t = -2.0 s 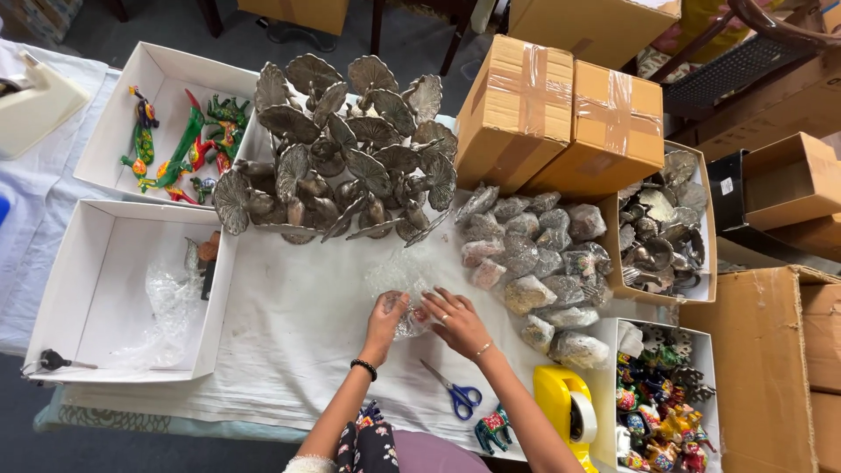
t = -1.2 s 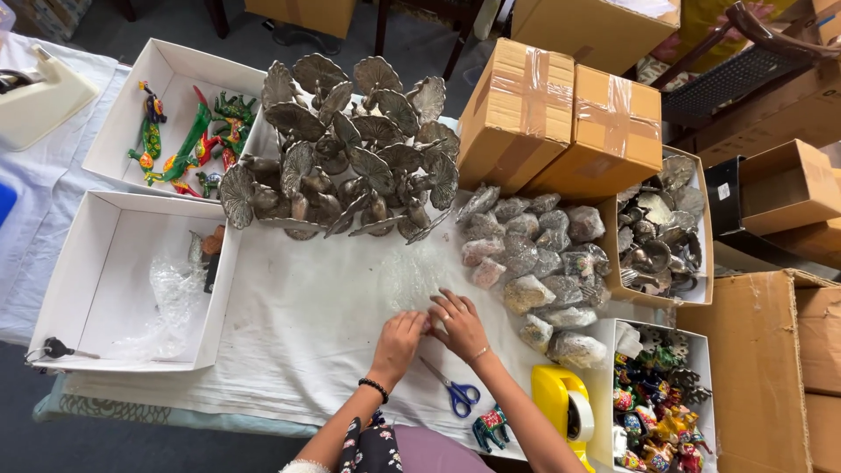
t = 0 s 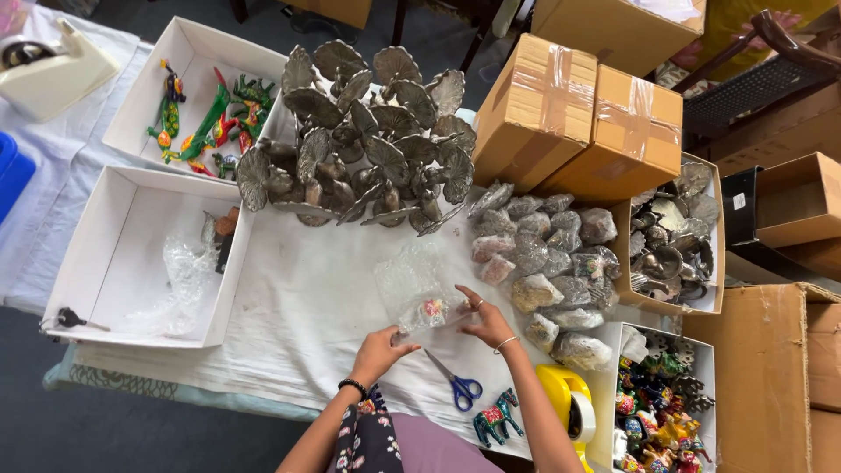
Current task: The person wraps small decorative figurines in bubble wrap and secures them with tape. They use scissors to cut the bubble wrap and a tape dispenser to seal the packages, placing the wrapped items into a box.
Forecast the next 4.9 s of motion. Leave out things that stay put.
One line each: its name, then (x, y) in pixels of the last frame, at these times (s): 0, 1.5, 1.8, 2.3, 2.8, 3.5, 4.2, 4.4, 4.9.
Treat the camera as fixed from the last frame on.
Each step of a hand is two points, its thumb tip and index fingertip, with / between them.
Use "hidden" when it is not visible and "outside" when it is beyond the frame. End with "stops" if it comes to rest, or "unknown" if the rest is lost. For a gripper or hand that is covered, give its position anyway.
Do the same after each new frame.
small painted figurine: (432, 309) (413, 291) (422, 283) (426, 285) (444, 305) stops
clear bubble wrap sheet: (419, 289) (412, 291) (426, 279) (433, 280) (452, 304) (450, 305) (455, 302) (454, 301) (446, 306)
left hand: (415, 341)/(400, 339) (375, 290)/(371, 295) (421, 304)/(421, 272) (428, 292)/(420, 267) (438, 306)/(452, 292) (436, 308)/(446, 300) (445, 313)/(446, 297) stops
right hand: (458, 330)/(457, 285) (442, 274)/(454, 254) (450, 271)/(453, 261) (541, 424)/(540, 415) (598, 456)/(597, 449) outside outside outside outside

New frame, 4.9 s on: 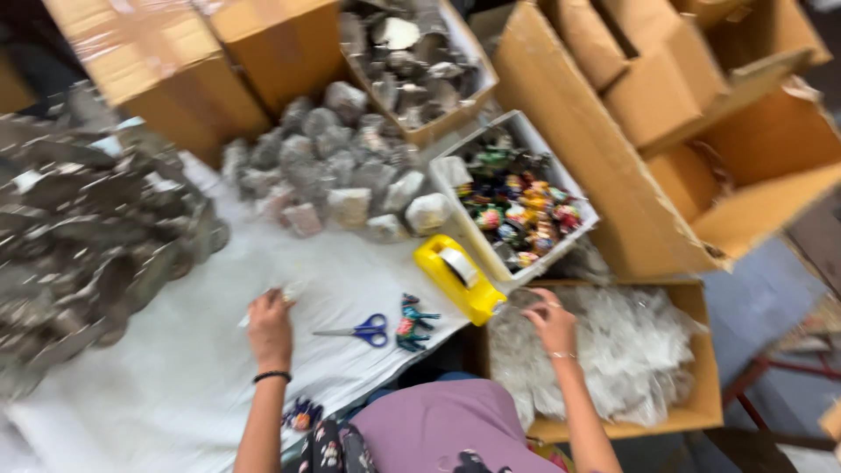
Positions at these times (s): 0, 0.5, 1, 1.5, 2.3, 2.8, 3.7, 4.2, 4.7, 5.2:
small painted figurine: (288, 296) (273, 294) (268, 297) (269, 302) (287, 304) (283, 293) (281, 296) (286, 288) stops
clear bubble wrap sheet: (289, 292) (270, 295) (259, 304) (258, 308) (285, 301) (276, 287) (280, 291) (283, 280) (280, 282) (276, 284)
left hand: (289, 301)/(281, 290) (279, 309)/(275, 289) (275, 311)/(273, 302) (276, 312)/(274, 304) (264, 326)/(269, 293) (294, 328)/(295, 307) (291, 319)/(292, 306) (306, 321)/(286, 299) (294, 306)/(291, 299) (293, 308)/(293, 301)
right hand: (524, 312)/(534, 292) (391, 267)/(373, 256) (269, 275)/(276, 271) (259, 295)/(270, 290) (315, 324)/(303, 283) (332, 283)/(316, 290) (332, 312)/(301, 302) (307, 294)/(303, 286) (309, 303)/(300, 297) (309, 296)/(302, 295)

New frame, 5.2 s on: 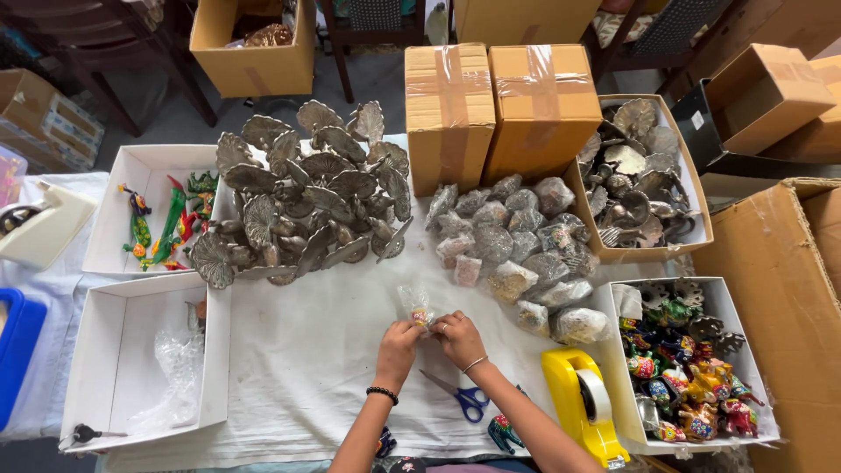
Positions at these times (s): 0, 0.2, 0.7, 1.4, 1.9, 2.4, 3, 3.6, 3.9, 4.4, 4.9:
small painted figurine: (420, 315) (426, 317) (429, 310) (430, 312) (427, 310) (425, 306) (421, 322) (465, 365) (472, 370) (473, 361) (459, 379)
clear bubble wrap sheet: (417, 309) (426, 313) (431, 311) (433, 311) (430, 309) (428, 306) (422, 319) (466, 362) (474, 366) (475, 356) (462, 375)
left hand: (418, 336)/(422, 330) (421, 332)/(422, 325) (426, 308)/(425, 313) (425, 314)/(426, 320) (422, 314)/(424, 319) (434, 322)/(415, 280) (441, 331)/(407, 305) (470, 378)/(469, 346) (470, 391)/(465, 346) (484, 383)/(483, 362) (468, 396)/(461, 344)
right hand: (436, 335)/(431, 330) (438, 337)/(432, 335) (616, 434)/(612, 422) (627, 452)/(639, 441) (604, 455)/(622, 461) outside (604, 442)/(620, 415) (479, 377)/(490, 335) (476, 381)/(487, 334) (481, 365)/(488, 334) (483, 368)/(478, 348)

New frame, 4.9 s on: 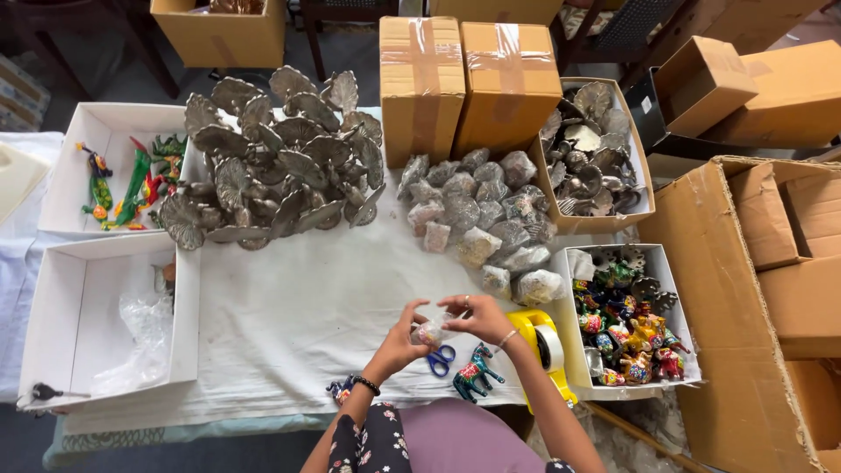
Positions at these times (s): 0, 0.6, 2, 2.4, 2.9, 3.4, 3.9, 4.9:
small painted figurine: (426, 334) (425, 345) (423, 337) (429, 312) (419, 300) (415, 317) (396, 324) (373, 330)
clear bubble wrap sheet: (428, 330) (431, 340) (427, 332) (431, 311) (421, 298) (416, 316) (397, 322) (374, 328)
left hand: (435, 348)/(427, 302) (433, 364)/(435, 312) (436, 347)/(436, 327) (441, 319)/(434, 288) (425, 298)/(424, 290) (417, 302)/(416, 308) (398, 313)/(392, 320) (370, 319)/(365, 326)
right hand: (448, 322)/(443, 305) (455, 331)/(444, 319) (449, 308)/(441, 308) (444, 319)/(441, 305) (566, 370)/(565, 356) (567, 377)/(575, 369) (612, 402)/(607, 384) (572, 403)/(581, 386)

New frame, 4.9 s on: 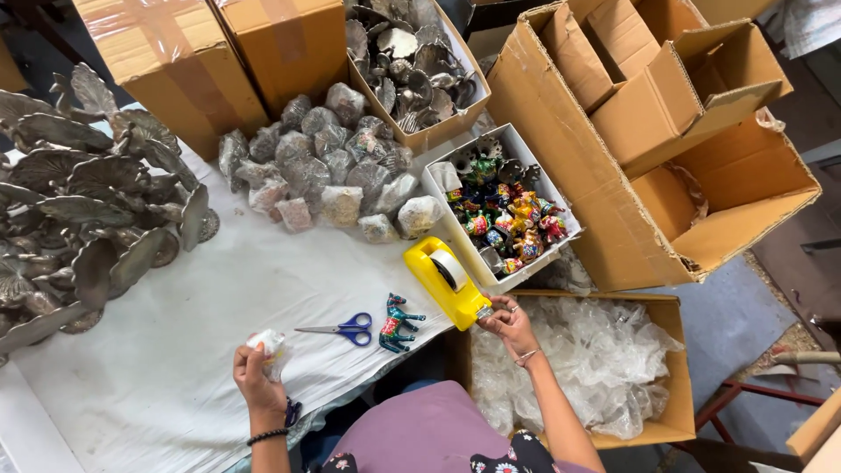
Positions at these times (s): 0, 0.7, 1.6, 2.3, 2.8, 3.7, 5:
small painted figurine: (269, 356) (281, 317) (259, 313) (267, 338) (253, 339) (263, 332) (279, 321)
clear bubble wrap sheet: (269, 353) (280, 316) (258, 310) (266, 337) (253, 337) (263, 331) (279, 320)
left hand: (261, 347)/(258, 357) (281, 315)/(283, 298) (252, 323)/(241, 295) (265, 349)/(259, 308) (257, 339)/(245, 311) (263, 334)/(253, 308) (284, 327)/(269, 301)
right hand: (489, 320)/(492, 299) (401, 320)/(401, 304) (279, 313)/(303, 305) (492, 305)/(498, 285) (483, 295)/(485, 273) (499, 303)/(507, 288) (515, 317)/(519, 299)

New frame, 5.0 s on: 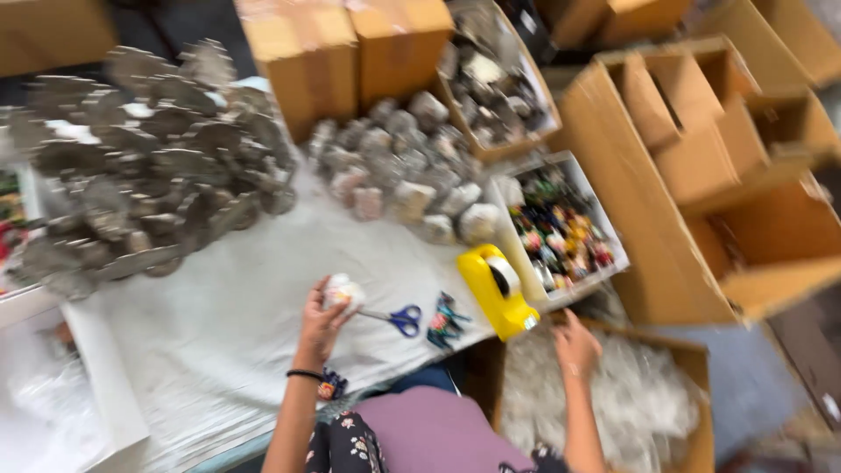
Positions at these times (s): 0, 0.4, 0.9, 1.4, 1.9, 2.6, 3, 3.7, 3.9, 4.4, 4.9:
small painted figurine: (342, 294) (369, 292) (382, 283) (377, 292) (357, 300) (396, 162) (399, 148) (421, 156) stops
clear bubble wrap sheet: (342, 293) (369, 290) (381, 280) (377, 292) (356, 300) (396, 162) (399, 148) (421, 156) stops
clear bubble wrap sheet: (50, 392) (50, 392) (50, 392) (50, 392) (50, 392) (50, 392) (50, 392) (55, 387) (153, 355) (297, 257) (264, 315)
left hand: (345, 301)/(330, 276) (348, 284)/(353, 271) (366, 282)/(368, 270) (355, 274)/(361, 264) (336, 278)/(355, 261) (335, 302)/(343, 292) (260, 361)/(268, 344) (91, 382)/(87, 393) (222, 348)/(209, 340) (19, 344)/outside (33, 323)/(17, 332)
right hand: (554, 330)/(559, 313) (404, 321)/(418, 275) (371, 283)/(399, 235) (395, 250)/(365, 263) (376, 292)/(365, 279) (379, 177)/(377, 154) (380, 176)/(373, 146) (307, 305)/(297, 299) (217, 331)/(210, 334) (331, 259)/(337, 257) (305, 317)/(314, 305)

